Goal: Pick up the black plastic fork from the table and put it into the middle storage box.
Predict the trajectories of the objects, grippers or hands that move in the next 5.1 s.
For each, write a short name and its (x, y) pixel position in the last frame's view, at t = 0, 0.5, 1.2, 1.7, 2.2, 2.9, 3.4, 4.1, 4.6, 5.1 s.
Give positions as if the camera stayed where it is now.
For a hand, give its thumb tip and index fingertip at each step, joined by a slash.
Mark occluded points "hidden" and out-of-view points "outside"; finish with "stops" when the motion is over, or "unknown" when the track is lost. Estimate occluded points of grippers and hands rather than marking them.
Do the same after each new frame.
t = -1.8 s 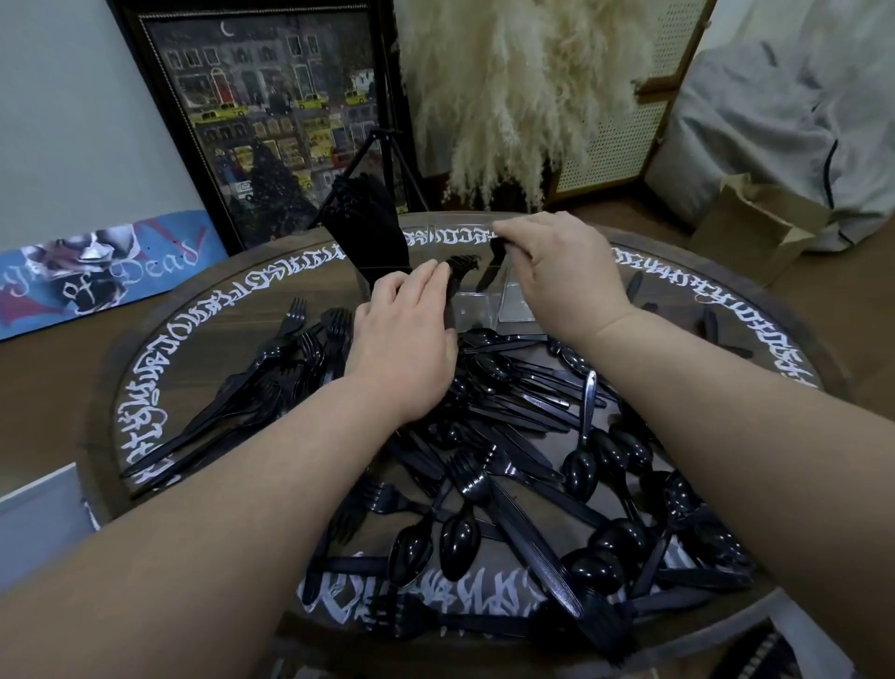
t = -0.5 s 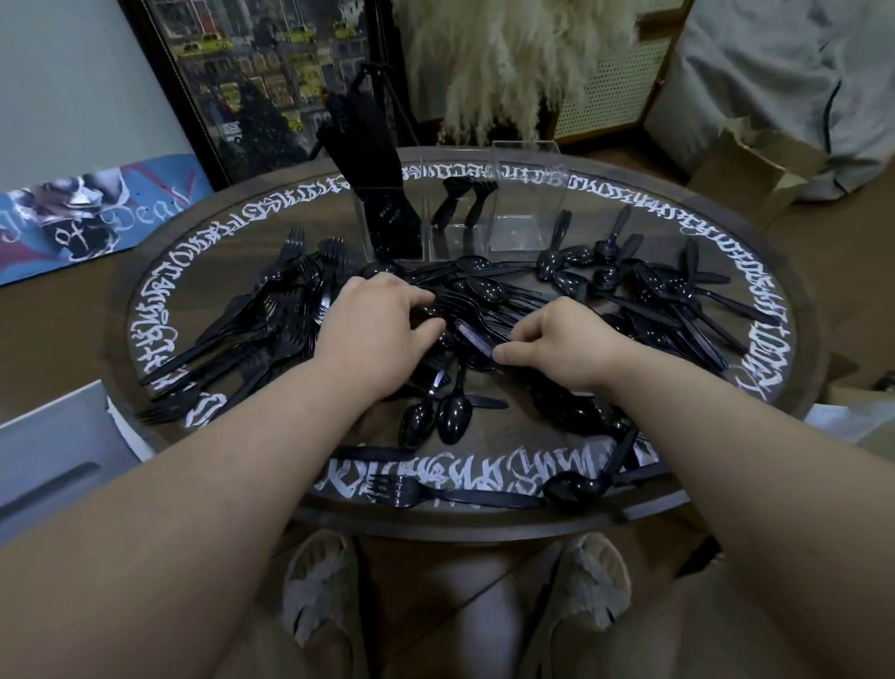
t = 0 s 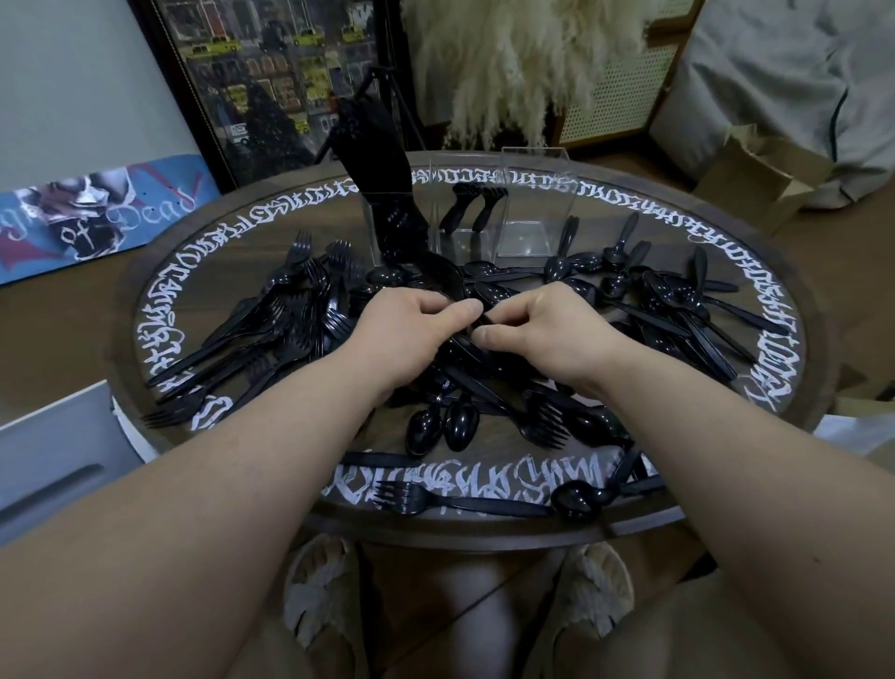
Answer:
small bunch of black plastic forks: (442, 277) (424, 267) (440, 276) (453, 310) (482, 311) (452, 260) (429, 246) (495, 287) (486, 320) (502, 283)
black plastic fork: (515, 412) (510, 405) (515, 395) (521, 383) (520, 381) (509, 327) (495, 331) (509, 278) (490, 317) (506, 280)
left hand: (480, 296)/(476, 322) (418, 290)/(421, 306) (430, 299)/(431, 325) (468, 342)/(456, 329) (496, 354)/(487, 341) (458, 310)/(459, 309) (413, 253)/(433, 281) (480, 298)/(482, 331) (488, 289)/(486, 331) (497, 298)/(485, 323)
right hand: (471, 333)/(476, 345) (493, 397)/(515, 383) (526, 427)/(538, 394) (530, 413)/(540, 382) (531, 397)/(531, 374) (549, 319)/(532, 316) (550, 298)/(541, 297) (507, 277)/(541, 270) (517, 261)/(501, 255) (537, 246)/(514, 246)

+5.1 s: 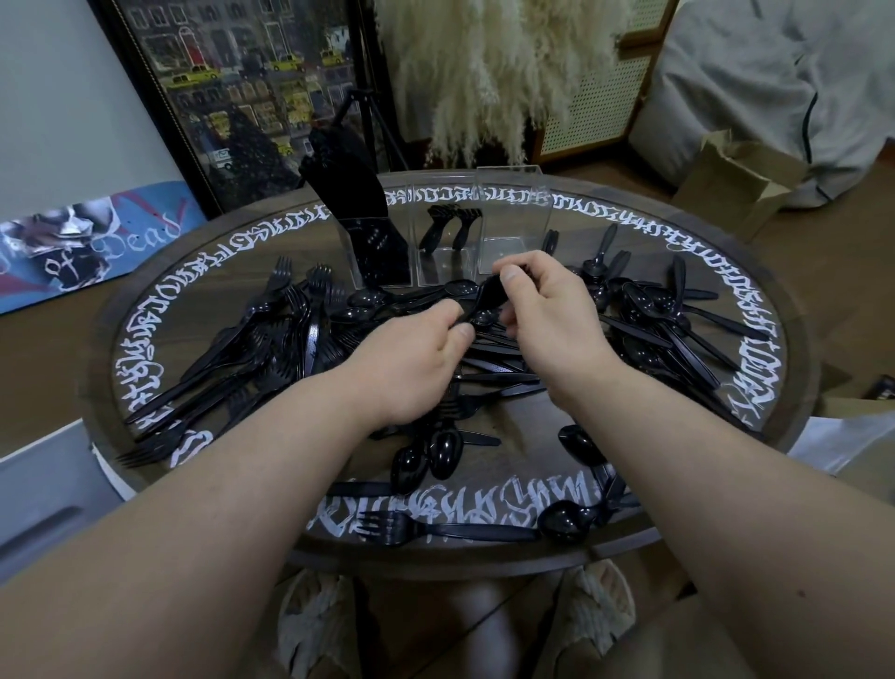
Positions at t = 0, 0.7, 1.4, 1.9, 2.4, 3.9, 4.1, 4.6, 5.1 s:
small bunch of black plastic forks: (480, 304) (517, 131) (459, 224) stops
black plastic fork: (480, 304) (516, 129) hidden hidden hidden hidden hidden hidden hidden
black plastic fork: (487, 399) (487, 399) (487, 399) (478, 404) (456, 362) (443, 329) (440, 325) (424, 319) (416, 299)
small bunch of black plastic forks: hidden hidden hidden hidden (349, 373) (408, 335) (396, 323) (325, 301) (373, 336)
left hand: (473, 321)/(463, 346) (429, 261)/(413, 203) (424, 279)/(420, 212) (388, 402)/(400, 343) (354, 405)/(361, 361) (413, 304)/(404, 345) (384, 285)/(384, 316) (311, 311)/(326, 317) (375, 306)/(389, 307)
right hand: (511, 267)/(489, 267) (575, 100)/(562, 77) (510, 233)/(480, 170) (490, 408)/(471, 384) (462, 363)/(467, 355) (414, 370)/(451, 367) (411, 364)/(435, 364) (422, 353)/(439, 360) (403, 337)/(402, 347)

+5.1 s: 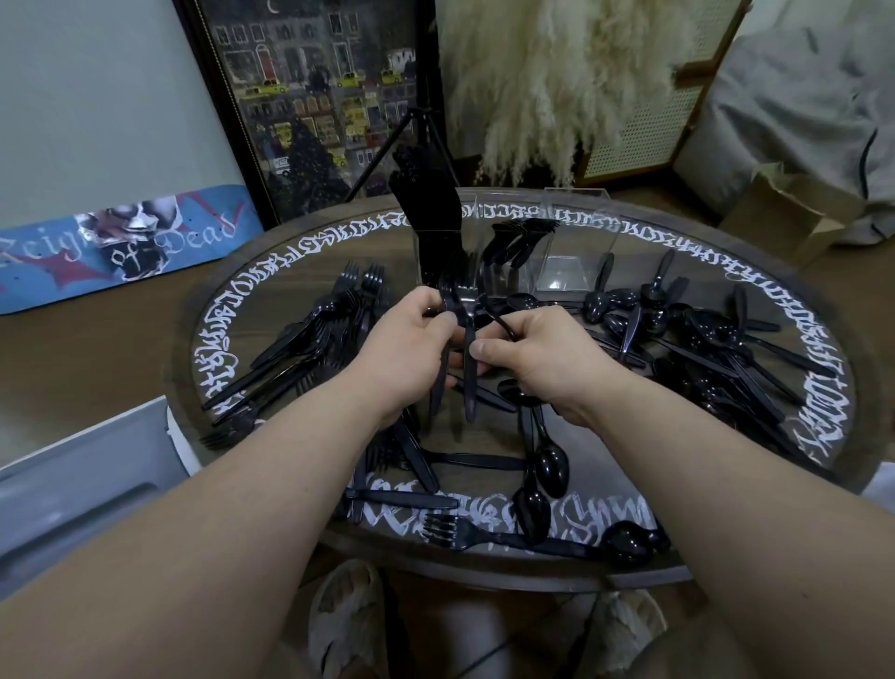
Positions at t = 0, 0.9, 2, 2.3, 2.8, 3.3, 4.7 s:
black plastic fork: (489, 311) (468, 330) (593, 190) (561, 153) hidden hidden hidden
small bunch of black plastic forks: (443, 343) (463, 344) (590, 192) (559, 155) (499, 238) (521, 238) (521, 238)
left hand: (449, 314)/(462, 317) (457, 305)/(466, 327) (476, 261)/(478, 216) (482, 269)/(482, 219) (461, 278)/(476, 226) (353, 334)/(347, 294) (396, 371)/(402, 371)
right hand: (475, 346)/(474, 355) (469, 324)/(471, 330) (695, 155)/(675, 128) (627, 110)/(607, 100) (505, 212)/(507, 213) (479, 285)/(447, 259) (513, 307)/(505, 259)

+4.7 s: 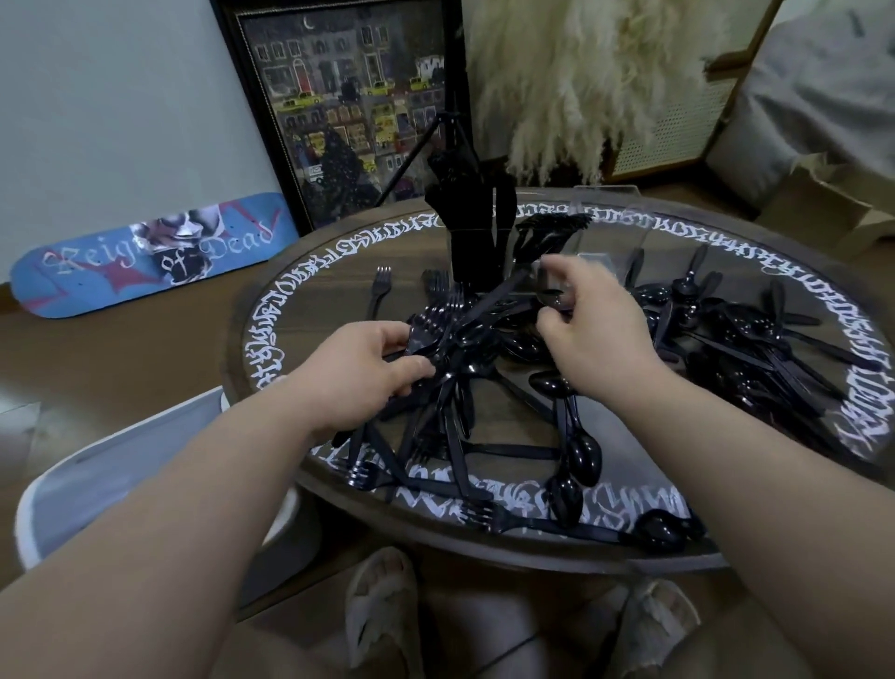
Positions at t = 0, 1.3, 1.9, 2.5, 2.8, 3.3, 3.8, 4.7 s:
small bunch of black plastic forks: (441, 350) (563, 297) (545, 342) (534, 290) (541, 288) (563, 285) (566, 288) (607, 150)
black plastic fork: (548, 297) (620, 266) (633, 248) (621, 277) (566, 316) (572, 288) (568, 288) (606, 150)
left hand: (434, 361)/(439, 362) (563, 328)/(557, 342) (552, 310)/(580, 341) (528, 294)/(546, 324) (539, 295)/(557, 324) (549, 292)/(564, 332) (557, 297)/(559, 328) (508, 268)/(514, 218)
right hand: (545, 300)/(537, 254) (585, 298)/(586, 312) (587, 292)/(596, 296) (619, 276)/(595, 297) (569, 295)/(584, 308) (580, 282)/(583, 294) (592, 285)/(568, 266) (662, 116)/(644, 94)

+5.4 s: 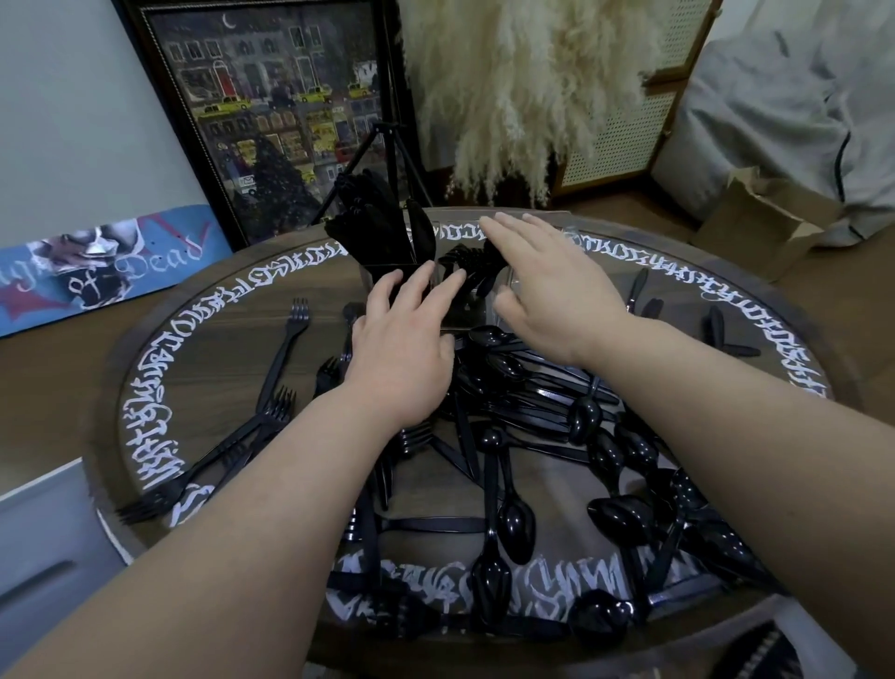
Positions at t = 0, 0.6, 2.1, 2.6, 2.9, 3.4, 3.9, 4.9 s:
black plastic fork: (284, 350) (284, 350) (381, 303) (463, 356) (474, 358) (494, 346) (482, 347) (560, 190)
small bunch of black plastic forks: hidden (372, 366) (451, 374) (483, 352) (487, 354) (494, 345) (482, 346) (560, 190)
left hand: (445, 326)/(454, 258) (282, 403)/(281, 373) (324, 341)/(358, 343) (407, 369)/(436, 388) (408, 370)/(431, 396) (434, 350)/(432, 394) (428, 356)/(444, 359) (433, 316)/(430, 256)
right hand: (501, 285)/(486, 215) (404, 354)/(371, 325) (509, 375)/(505, 374) (523, 353)/(525, 348) (543, 342)/(554, 318) (542, 339)/(542, 305) (523, 338)/(512, 308) (640, 165)/(629, 134)

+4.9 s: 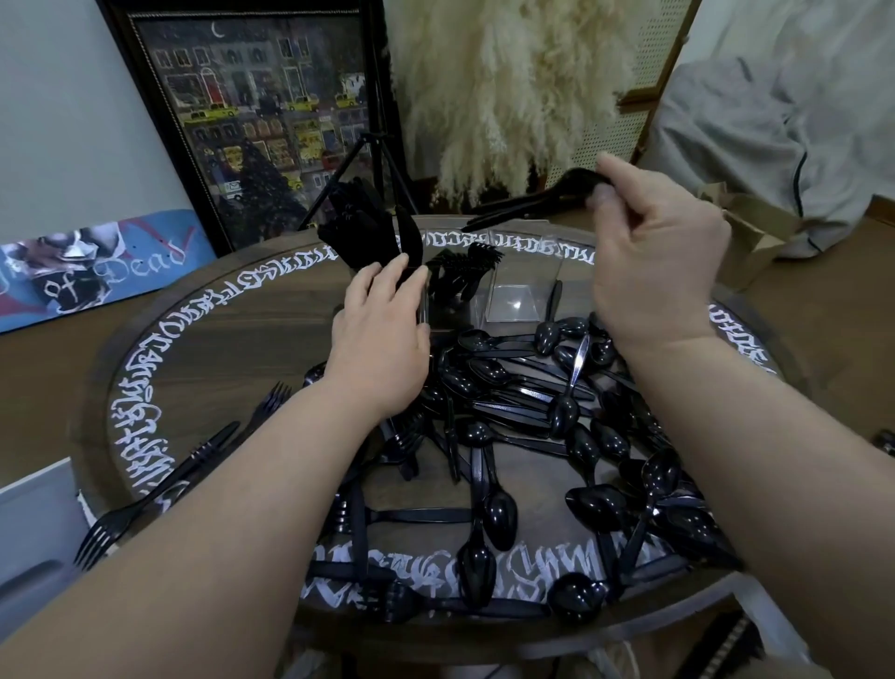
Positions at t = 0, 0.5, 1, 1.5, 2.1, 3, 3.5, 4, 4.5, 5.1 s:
small bunch of black plastic forks: (538, 200) (443, 250) (467, 255) stops
black plastic fork: (263, 413) (263, 413) (252, 416) (240, 419) (291, 375) (310, 326) (380, 311) (416, 326) (398, 311) (413, 316)
black plastic fork: hidden hidden hidden hidden (355, 379) (362, 364) (446, 320) (434, 335) (409, 303) (426, 309)
black plastic fork: hidden hidden hidden (336, 328) (359, 337) (389, 337) (481, 292) (492, 289) (475, 332) (440, 309)
left hand: (421, 317)/(418, 260) (412, 320)/(418, 260) (345, 342)/(347, 286) (254, 457)/(215, 425) (273, 408)/(258, 410) (344, 327)/(324, 333) (376, 329)/(389, 330) (420, 343)/(434, 346) (389, 333)/(402, 360) (400, 332)/(411, 359)
right hand: (608, 179)/(598, 152) (439, 245)/(437, 226) (463, 302)/(428, 270) (315, 367)/(344, 348) (376, 374)/(374, 354) (362, 372)/(378, 376) (460, 351)/(457, 347) (436, 343)/(438, 345) (479, 316)/(463, 320) (431, 328)/(442, 326)

